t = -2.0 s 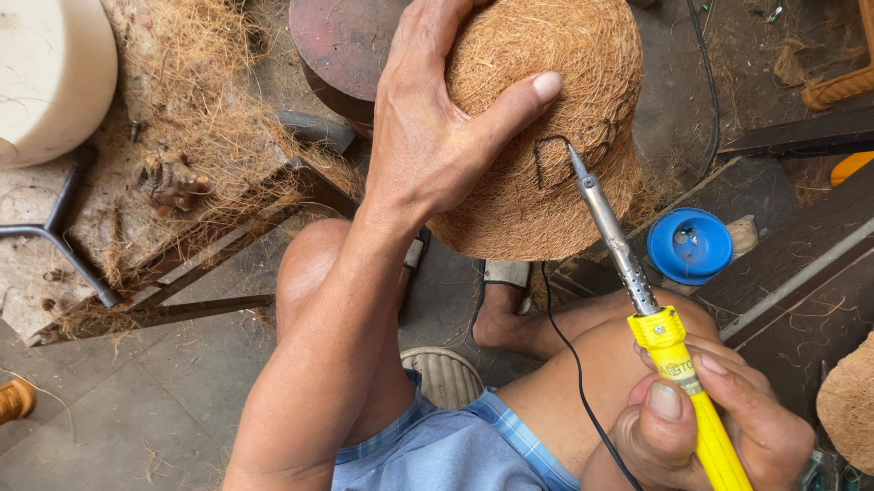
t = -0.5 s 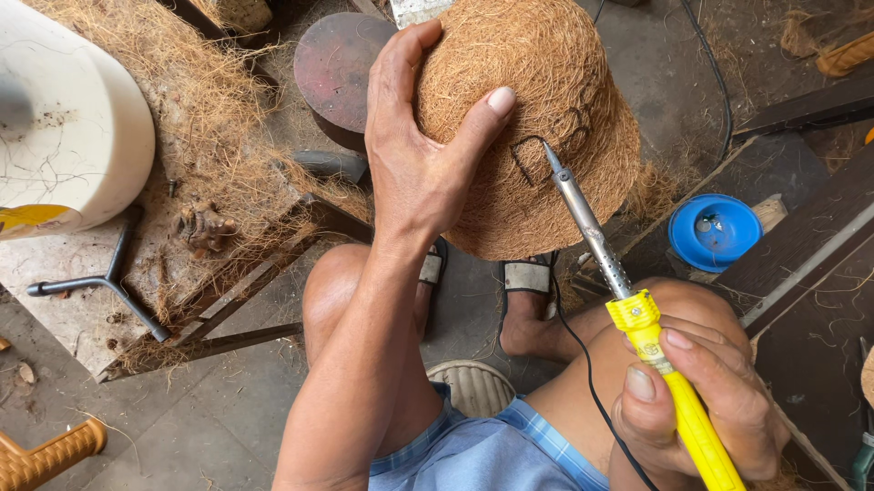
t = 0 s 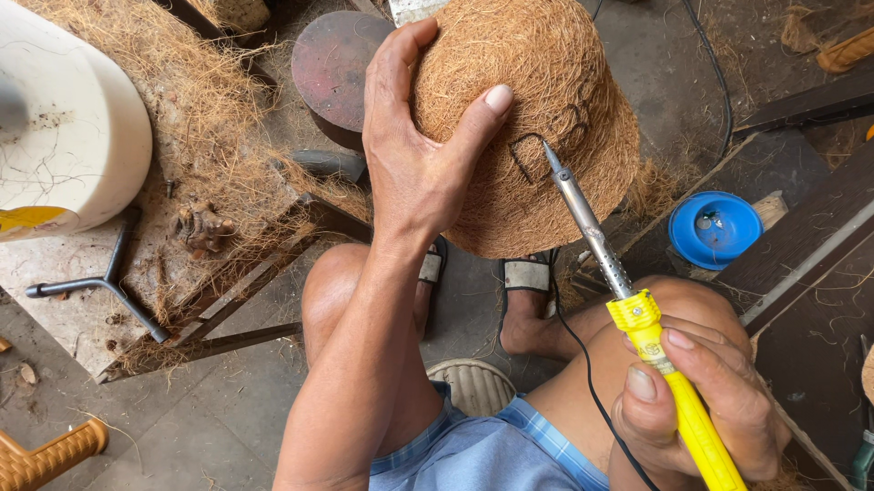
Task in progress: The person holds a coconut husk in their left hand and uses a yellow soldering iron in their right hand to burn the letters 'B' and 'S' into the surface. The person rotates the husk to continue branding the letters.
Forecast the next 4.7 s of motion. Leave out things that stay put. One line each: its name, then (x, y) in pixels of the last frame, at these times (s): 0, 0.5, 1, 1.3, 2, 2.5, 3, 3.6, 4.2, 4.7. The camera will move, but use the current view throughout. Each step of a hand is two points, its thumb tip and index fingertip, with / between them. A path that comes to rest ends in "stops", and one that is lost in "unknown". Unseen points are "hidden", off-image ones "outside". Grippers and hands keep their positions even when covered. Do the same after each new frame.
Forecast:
brown coconut fiber pot: (526, 125) (524, 126) (540, 118) (562, 122) (624, 200) (606, 215) (549, 210) (474, 156) (480, 161) (479, 163)
yellow soldering iron: (635, 314) (632, 314) (649, 324) (800, 253) (807, 220) (797, 197) (801, 260) (694, 318) (680, 312) (674, 310)
left hand: (499, 96)/(433, 29) (495, 97)/(427, 31) (490, 100)/(421, 35) (457, 112)/(412, 52) (552, 298)/(475, 164) (532, 323)/(473, 174) (496, 319)/(440, 175) (453, 267)/(378, 140) (453, 267)/(388, 145) (451, 268)/(389, 147)
right hand: (646, 368)/(677, 347) (644, 375)/(679, 352) (676, 394)/(697, 369) (863, 349)/(844, 274) outside/(844, 229) outside/(827, 206) (859, 339)/(837, 272) (756, 380)/(746, 326) (736, 369)/(732, 322) (728, 362)/(723, 320)

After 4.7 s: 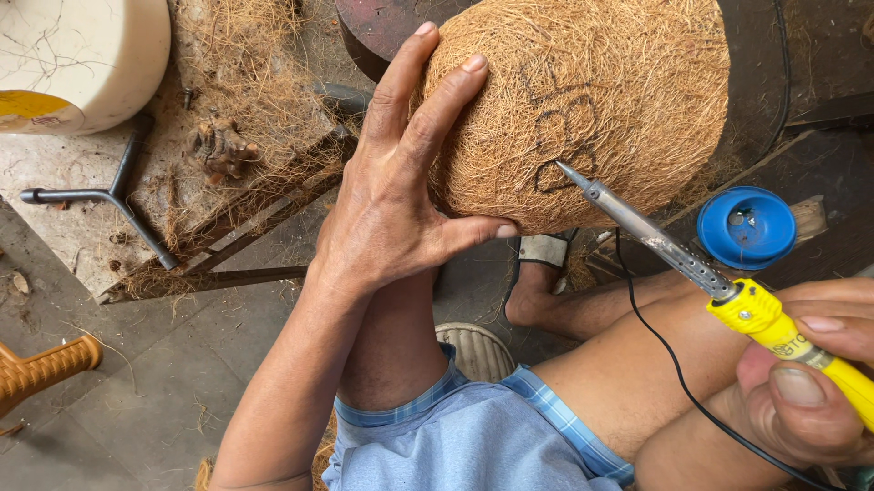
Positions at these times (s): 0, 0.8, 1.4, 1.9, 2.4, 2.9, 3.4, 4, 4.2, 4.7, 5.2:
yellow soldering iron: (747, 307) (747, 307) (747, 306) (747, 307) (744, 307) (744, 307) (743, 306) (740, 306) (737, 308) (727, 324) (724, 328)
right hand: (809, 371)/(802, 324) (810, 369)/(804, 321) (811, 365)/(807, 317) (808, 366)/(805, 318) (806, 369)/(804, 327) (810, 368)/(806, 330) (809, 368)/(806, 331) (807, 368)/(807, 333) (802, 371)/(803, 335) (785, 384)/(791, 352) (785, 385)/(786, 360)

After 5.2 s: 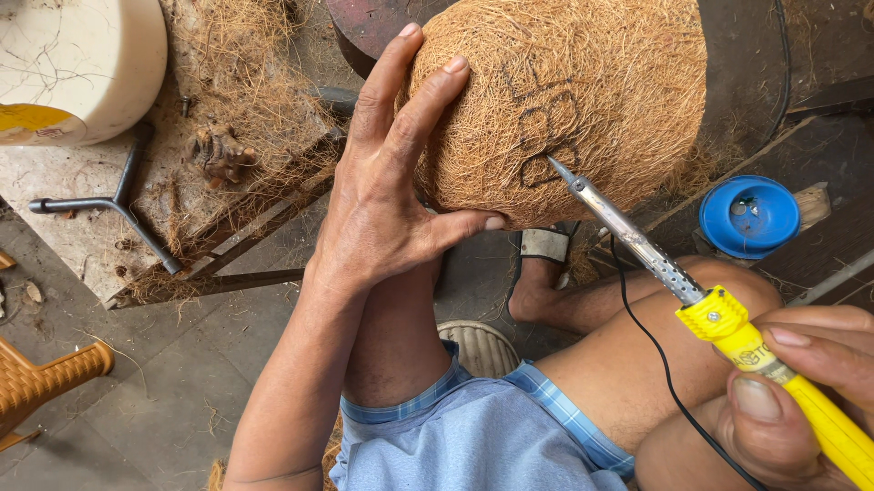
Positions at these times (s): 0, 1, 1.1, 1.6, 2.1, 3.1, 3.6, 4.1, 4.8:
brown coconut fiber pot: (560, 105) (560, 104) (562, 103) (530, 42) (521, 44) (536, 58) stops
yellow soldering iron: (714, 316) (705, 324) (705, 322) (737, 349) (700, 318) (704, 305) stops
left hand: (509, 222)/(455, 73) (506, 223)/(454, 71) (506, 221)/(454, 70) (495, 204)/(373, 59) (511, 219)/(351, 109) (517, 216)/(371, 100) stops
right hand: (774, 370)/(776, 346) (758, 376)/(766, 356) (758, 372)/(767, 355) (797, 439)/(806, 382) (757, 382)/(762, 343) (761, 366)/(776, 334) (762, 368)/(777, 335) (753, 368)/(771, 338) (751, 369)/(767, 335)

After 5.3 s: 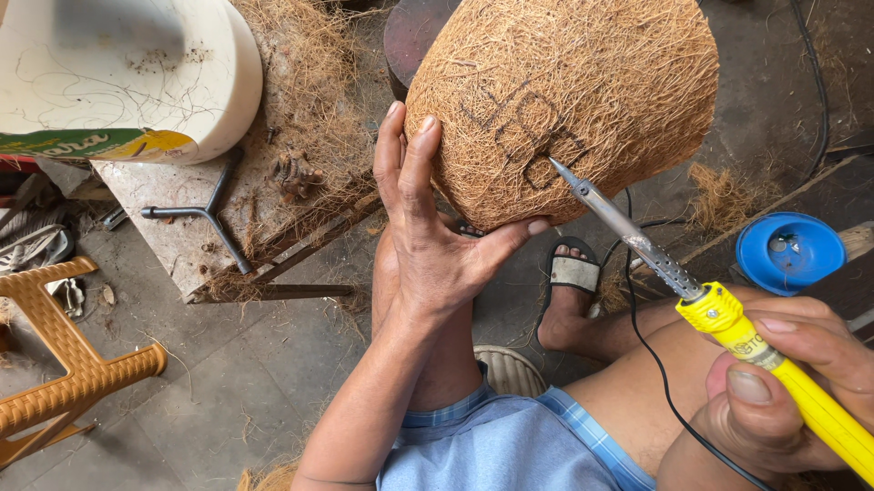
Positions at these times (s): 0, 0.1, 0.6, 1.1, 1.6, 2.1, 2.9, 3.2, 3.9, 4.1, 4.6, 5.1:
yellow soldering iron: (712, 311) (712, 311) (712, 312) (711, 313) (711, 312) (710, 312) (710, 312) (713, 313) (715, 316) (717, 316) (716, 316) (740, 325)
right hand: (753, 364)/(777, 342) (756, 366)/(778, 342) (757, 364)/(779, 344) (755, 367)/(777, 344) (752, 369)/(775, 340) (752, 368)/(772, 341) (753, 369)/(775, 343) (757, 372)/(781, 344) (757, 373)/(781, 343) (760, 374)/(785, 346) (766, 373)/(782, 343) (800, 389)/(797, 350)

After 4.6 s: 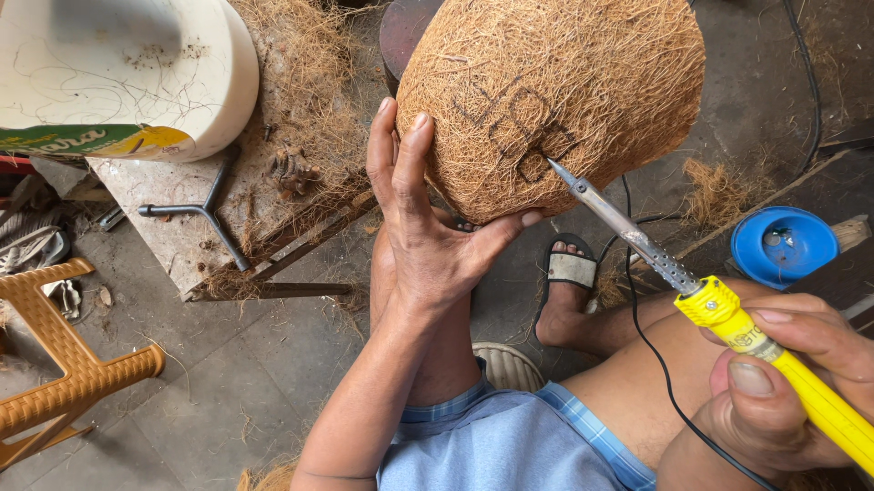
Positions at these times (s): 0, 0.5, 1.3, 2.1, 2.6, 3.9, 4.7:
brown coconut fiber pot: (550, 98) (554, 105) (555, 107) (555, 104) (645, 192) (659, 296) (596, 269)
yellow soldering iron: (709, 304) (732, 313) (737, 316) (754, 324) outside outside (793, 430)
left hand: (535, 217)/(426, 129) (534, 220)/(430, 136) (536, 221)/(430, 137) (538, 222)/(430, 133) (556, 266)/(550, 104) (603, 306)/(622, 180) (568, 287)/(623, 169)
right hand: (757, 358)/(773, 330) (791, 373)/(788, 337) (796, 378)/(799, 346) (826, 397)/(816, 346) outside outside outside/(861, 459)

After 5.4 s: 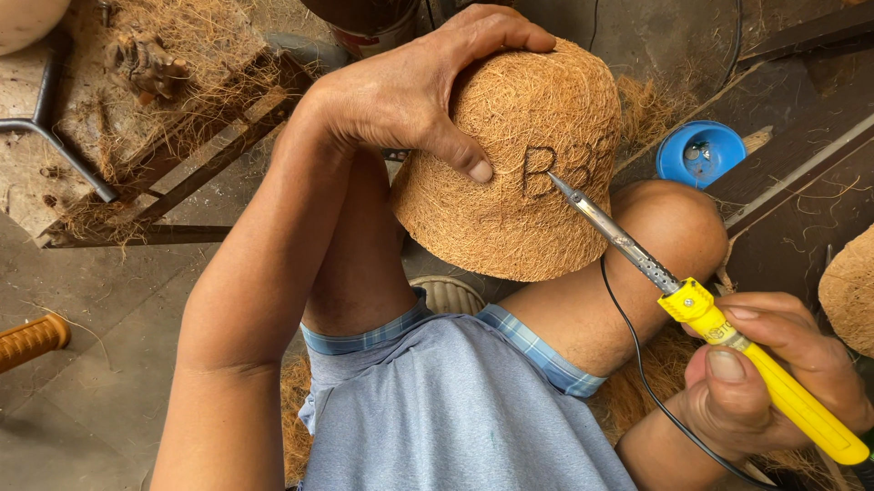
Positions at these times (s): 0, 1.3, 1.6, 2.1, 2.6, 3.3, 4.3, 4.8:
brown coconut fiber pot: (516, 164) (513, 162) (514, 162) (513, 159) (518, 153) (533, 138) (552, 119) (556, 114)
yellow soldering iron: (688, 303) (687, 302) (685, 302) (684, 300) (682, 298) (671, 288) (669, 278) (667, 276)
left hand: (485, 185)/(546, 48) (483, 183)/(542, 47) (485, 184)/(543, 48) (484, 182)/(543, 43) (485, 176)/(540, 38) (487, 161)/(533, 10) (495, 147)/outside (495, 143)/outside
right hand: (728, 346)/(742, 321) (727, 346)/(743, 322) (725, 347)/(742, 322) (724, 346)/(741, 320) (719, 343)/(736, 318) (701, 333)/(723, 310) (697, 333)/(722, 303) (698, 331)/(718, 302)

